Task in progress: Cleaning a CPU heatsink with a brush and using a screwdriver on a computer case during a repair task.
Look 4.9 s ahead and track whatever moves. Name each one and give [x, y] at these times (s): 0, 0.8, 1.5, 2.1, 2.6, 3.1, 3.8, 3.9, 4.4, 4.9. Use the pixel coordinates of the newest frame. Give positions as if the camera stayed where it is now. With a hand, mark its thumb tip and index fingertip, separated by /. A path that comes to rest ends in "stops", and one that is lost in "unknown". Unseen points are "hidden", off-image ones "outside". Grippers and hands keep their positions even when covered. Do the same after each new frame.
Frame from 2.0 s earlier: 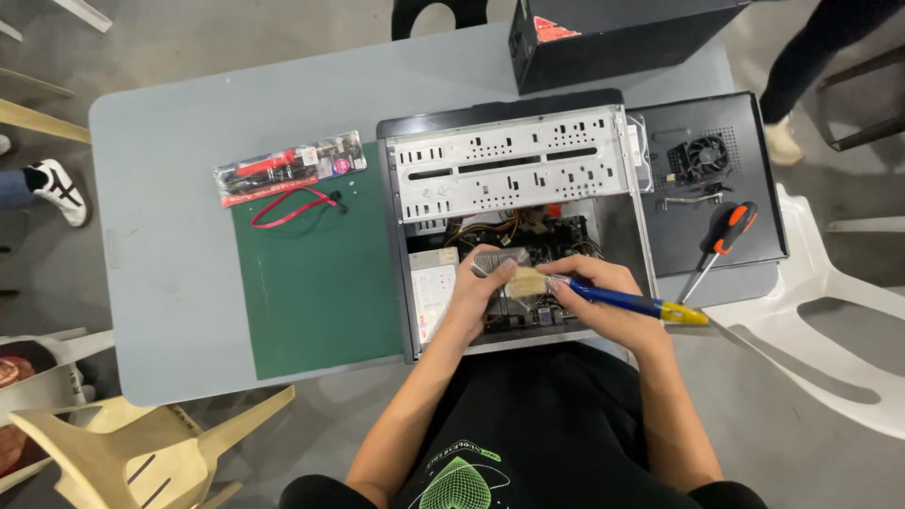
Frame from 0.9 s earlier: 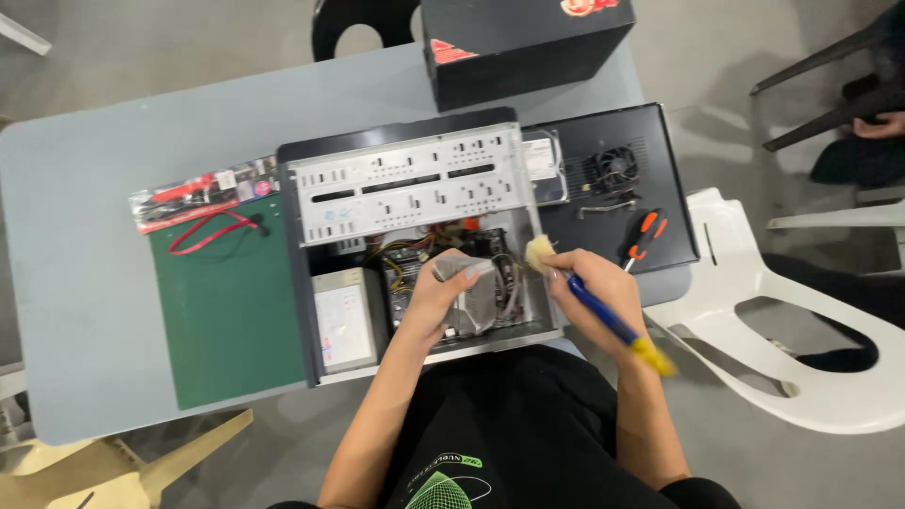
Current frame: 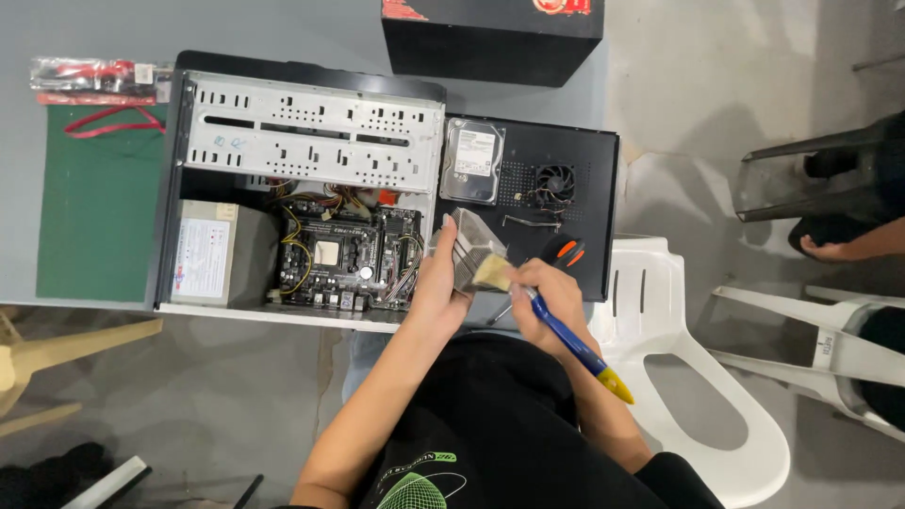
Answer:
blue and yellow paintbrush: [556, 327] [558, 271] [519, 210] [519, 216] [537, 218] [504, 265] [495, 328] stops
aluminium CPU heatsink: [475, 250] [509, 266] [484, 226] [478, 230] [474, 304] stops
orange and black screwdriver: [554, 264] [554, 264] [554, 264] [554, 264] [554, 264] [554, 264] [548, 275] [544, 276] [562, 300] [432, 327]
open computer case: [300, 194] [300, 194] [300, 194] [300, 194] [300, 194] [300, 194] [300, 194] [300, 194] [300, 194] [280, 207]
left hand: [454, 219]/[471, 240] [501, 244]/[496, 253] [479, 296]/[484, 293] [487, 293]/[494, 294] [483, 294]/[490, 297] [481, 296]/[489, 300] [510, 348]/[507, 359] [503, 350]/[500, 363] [167, 254]/[177, 242] [145, 227]/[155, 189]
right hand: [511, 291]/[509, 286] [534, 266]/[522, 270] [489, 216]/[499, 222] [490, 221]/[501, 218] [519, 216]/[513, 226] [496, 252]/[491, 265] [529, 277]/[538, 299] [530, 271]/[555, 280] [546, 306]/[566, 295] [399, 298]/[400, 303]

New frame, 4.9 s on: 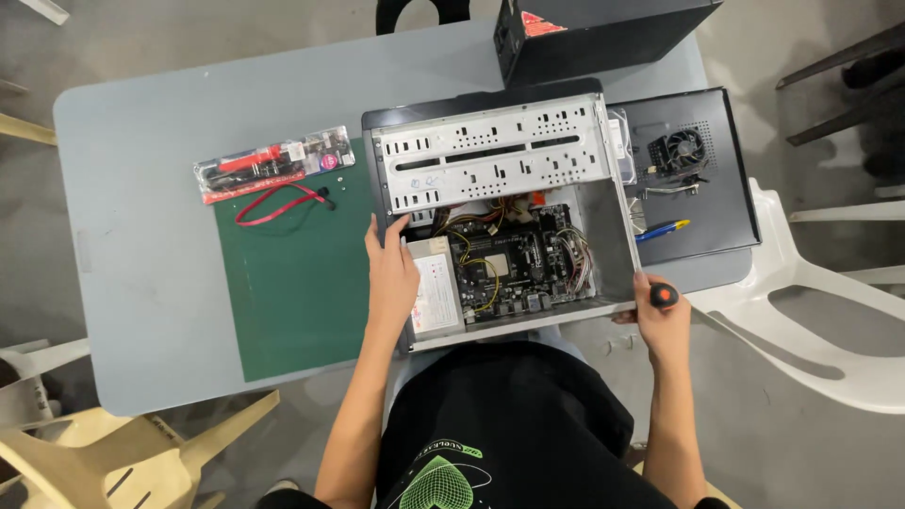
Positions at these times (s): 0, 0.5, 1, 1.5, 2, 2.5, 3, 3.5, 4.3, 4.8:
orange and black screwdriver: [660, 296] [671, 303] [713, 418] [647, 479] [465, 463] [425, 446] stops
left hand: [403, 253]/[410, 217] [416, 234]/[426, 202] [414, 235]/[428, 209] [419, 219]/[424, 215] [483, 269]/[474, 236] [482, 267]/[469, 246] stops
right hand: [627, 274]/[623, 280] [648, 279]/[643, 285] [735, 401]/[694, 403] [642, 438]/[637, 417] [466, 477]/[472, 437] [424, 453]/[441, 421] [427, 450]/[442, 421] [424, 450]/[440, 421] [429, 449]/[412, 450] [434, 444]/[420, 460]

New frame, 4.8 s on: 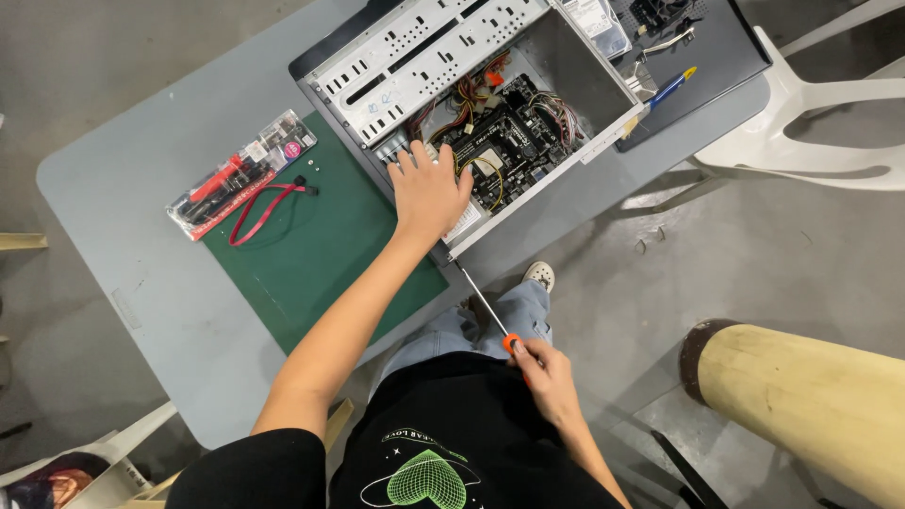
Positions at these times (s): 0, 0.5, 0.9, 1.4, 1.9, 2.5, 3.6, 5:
left hand: [464, 168]/[440, 157] [465, 166]/[441, 160] [434, 266]/[424, 271] [480, 276]/[483, 275] [479, 269]/[471, 273] [468, 271]/[470, 268] [469, 266]/[473, 268] [447, 260]/[457, 253]
right hand: [518, 346]/[514, 368] [531, 343]/[534, 341] [496, 348]/[507, 334] [528, 352]/[498, 377] [528, 348]/[533, 349] [519, 355]/[529, 339] [539, 341]/[499, 364] [526, 373]/[520, 369]

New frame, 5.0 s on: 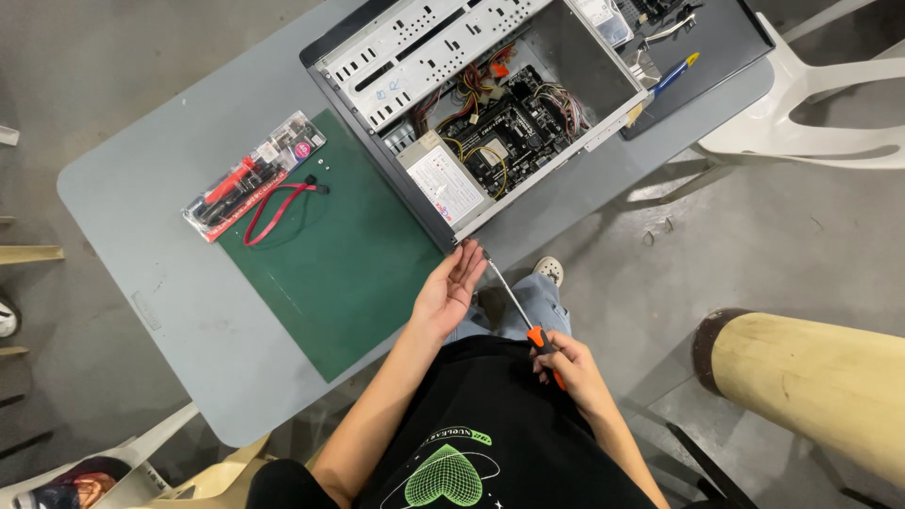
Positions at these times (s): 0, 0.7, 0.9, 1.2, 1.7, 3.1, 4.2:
orange and black screwdriver: [530, 328] [532, 311] [531, 316] [521, 317] [517, 317] [519, 317] [538, 299]
left hand: [458, 251]/[468, 245] [469, 263]/[473, 259] [424, 228]/[430, 233] [452, 164]/[414, 135] [448, 164]/[417, 143] [440, 158]/[416, 144] [437, 155]/[417, 147]
right hand: [541, 360]/[535, 356] [544, 341]/[536, 324] [544, 347]/[540, 325] [531, 346]/[526, 321] [530, 347]/[524, 324] [534, 328]/[524, 345] [557, 304]/[547, 311]

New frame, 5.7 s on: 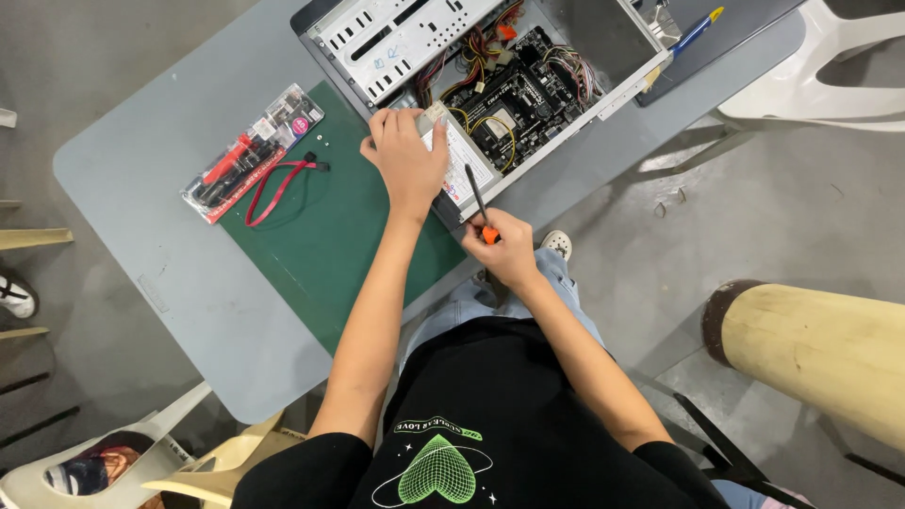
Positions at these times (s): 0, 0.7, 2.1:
orange and black screwdriver: [486, 228] [492, 226] [570, 240]
left hand: [437, 122]/[422, 118] [438, 122]/[421, 117] [373, 206]/[365, 184]
right hand: [469, 226]/[472, 225] [466, 223]/[464, 231] [554, 232]/[545, 232]

